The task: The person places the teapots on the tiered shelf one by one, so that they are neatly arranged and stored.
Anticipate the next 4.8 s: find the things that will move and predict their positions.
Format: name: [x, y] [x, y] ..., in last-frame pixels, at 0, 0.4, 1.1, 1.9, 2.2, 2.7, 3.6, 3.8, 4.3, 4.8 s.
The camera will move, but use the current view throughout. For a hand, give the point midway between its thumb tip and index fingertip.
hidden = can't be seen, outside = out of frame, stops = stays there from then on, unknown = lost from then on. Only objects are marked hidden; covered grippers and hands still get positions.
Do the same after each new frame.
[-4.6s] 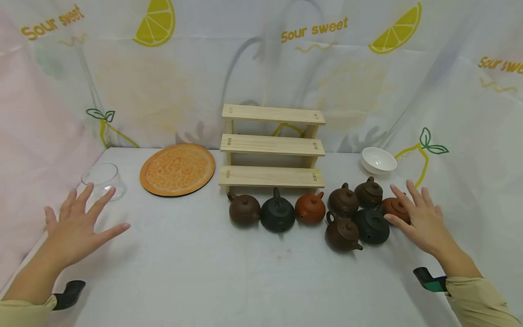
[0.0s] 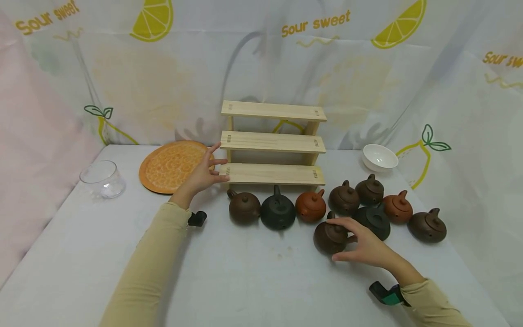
dark brown clay teapot: [330, 237] [330, 238] [330, 231] [307, 211] [300, 202] [284, 182] [265, 155] [263, 149] [257, 131] [251, 110]
right hand: [326, 240] [325, 239] [327, 234] [302, 214] [294, 204] [279, 183] [257, 154] [254, 147] [249, 127] [243, 106]

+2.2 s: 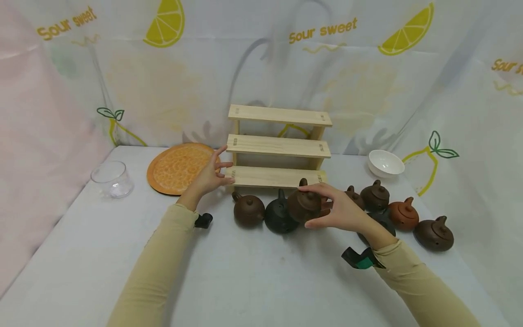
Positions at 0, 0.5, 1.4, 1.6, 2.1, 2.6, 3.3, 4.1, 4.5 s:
dark brown clay teapot: [304, 205] [288, 185] [270, 158] [268, 152] [263, 134] [258, 114] [256, 106] stops
right hand: [298, 207] [283, 186] [263, 156] [260, 150] [255, 131] [250, 110] [250, 100] [252, 104] [261, 112]

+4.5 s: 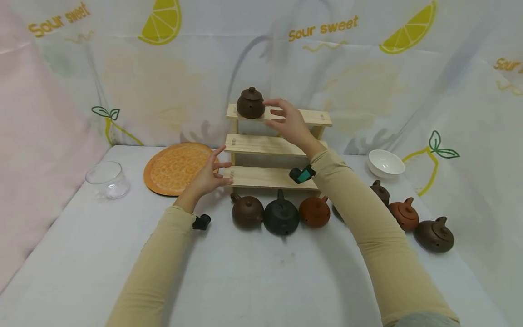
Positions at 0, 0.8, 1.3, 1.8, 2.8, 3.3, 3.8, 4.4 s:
right hand: [260, 112] [277, 144] [292, 157] [306, 173] [316, 204] [311, 211] stops

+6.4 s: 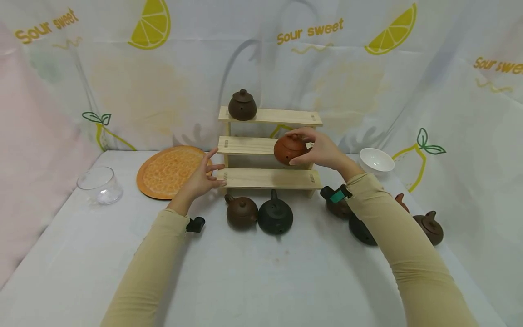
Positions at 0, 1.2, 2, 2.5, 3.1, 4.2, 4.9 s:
red clay teapot: [289, 150] [277, 113] [274, 109] stops
right hand: [284, 148] [271, 110] [272, 108] [272, 108] [280, 123] [285, 173] [282, 206]

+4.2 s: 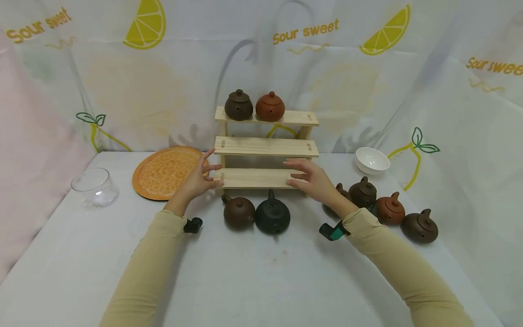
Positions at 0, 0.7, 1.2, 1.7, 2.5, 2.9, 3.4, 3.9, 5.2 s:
black clay teapot: [272, 215] [272, 215] [272, 215] [272, 215] [273, 216] [276, 214] [286, 195] [292, 170] [302, 116]
right hand: [281, 173] [279, 205] [273, 216] [268, 219] [266, 217] [270, 216] [282, 196] [289, 171] [298, 113]

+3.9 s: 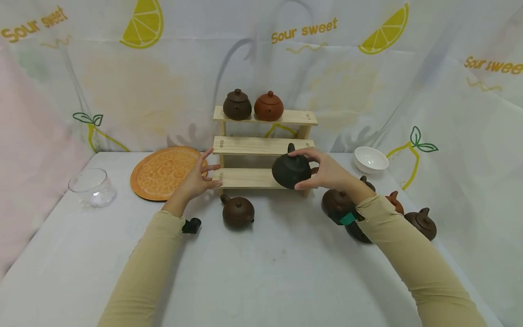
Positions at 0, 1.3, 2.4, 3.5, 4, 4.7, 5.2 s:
black clay teapot: [291, 170] [301, 116] [301, 112] stops
right hand: [288, 170] [297, 113] [301, 111] [303, 122] [301, 145] [289, 178] [272, 195]

